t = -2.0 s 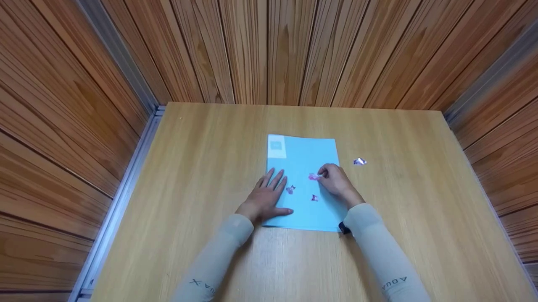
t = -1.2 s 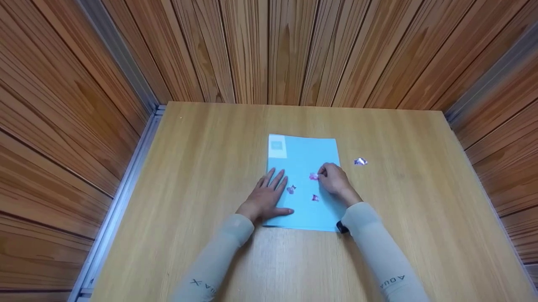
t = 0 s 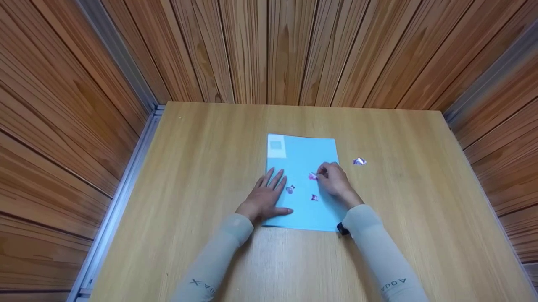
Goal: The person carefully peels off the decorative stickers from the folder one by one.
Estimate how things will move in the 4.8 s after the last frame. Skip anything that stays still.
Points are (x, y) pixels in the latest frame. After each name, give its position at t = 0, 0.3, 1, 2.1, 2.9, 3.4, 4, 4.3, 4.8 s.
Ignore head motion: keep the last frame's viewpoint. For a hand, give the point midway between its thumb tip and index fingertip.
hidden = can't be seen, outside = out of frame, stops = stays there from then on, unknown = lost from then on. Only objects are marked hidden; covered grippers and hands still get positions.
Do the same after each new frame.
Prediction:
pink cartoon sticker: (313, 177) (313, 177) (313, 177) (313, 176) (316, 177) (317, 179) (334, 181) (347, 179) (360, 182)
right hand: (322, 175) (322, 175) (322, 175) (322, 176) (325, 173) (325, 175) (343, 178) (355, 178) (367, 180)

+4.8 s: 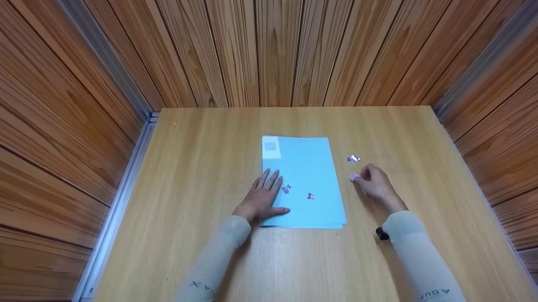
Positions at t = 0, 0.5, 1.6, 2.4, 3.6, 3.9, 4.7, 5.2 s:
right hand: (361, 177) (361, 175) (362, 168) (326, 176) (310, 194) stops

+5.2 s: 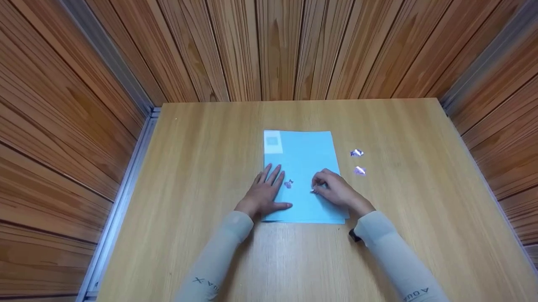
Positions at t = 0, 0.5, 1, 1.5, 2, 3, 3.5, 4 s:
small pink and purple sticker: (313, 191) (329, 190) (346, 189) (360, 190) stops

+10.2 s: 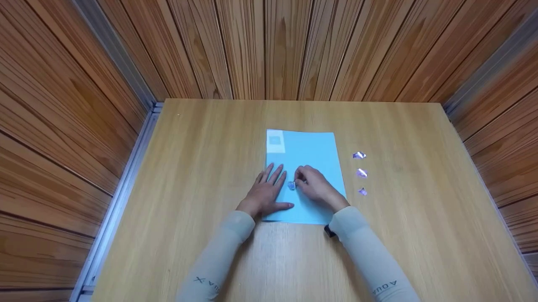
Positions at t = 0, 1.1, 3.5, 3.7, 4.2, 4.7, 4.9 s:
purple cartoon sticker: (292, 185) (304, 194) (356, 209) (363, 209) (374, 206) stops
right hand: (299, 180) (312, 189) (365, 206) (371, 206) (382, 204) stops

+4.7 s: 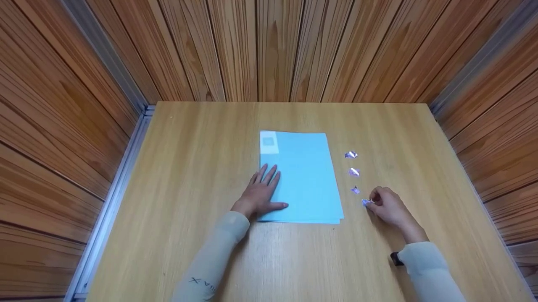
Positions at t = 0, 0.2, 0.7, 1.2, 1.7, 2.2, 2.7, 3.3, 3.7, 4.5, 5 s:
right hand: (373, 202) (372, 201) (366, 195) (340, 189) (323, 191) (318, 193) (317, 193) (317, 193) (316, 194) (306, 197) (291, 197)

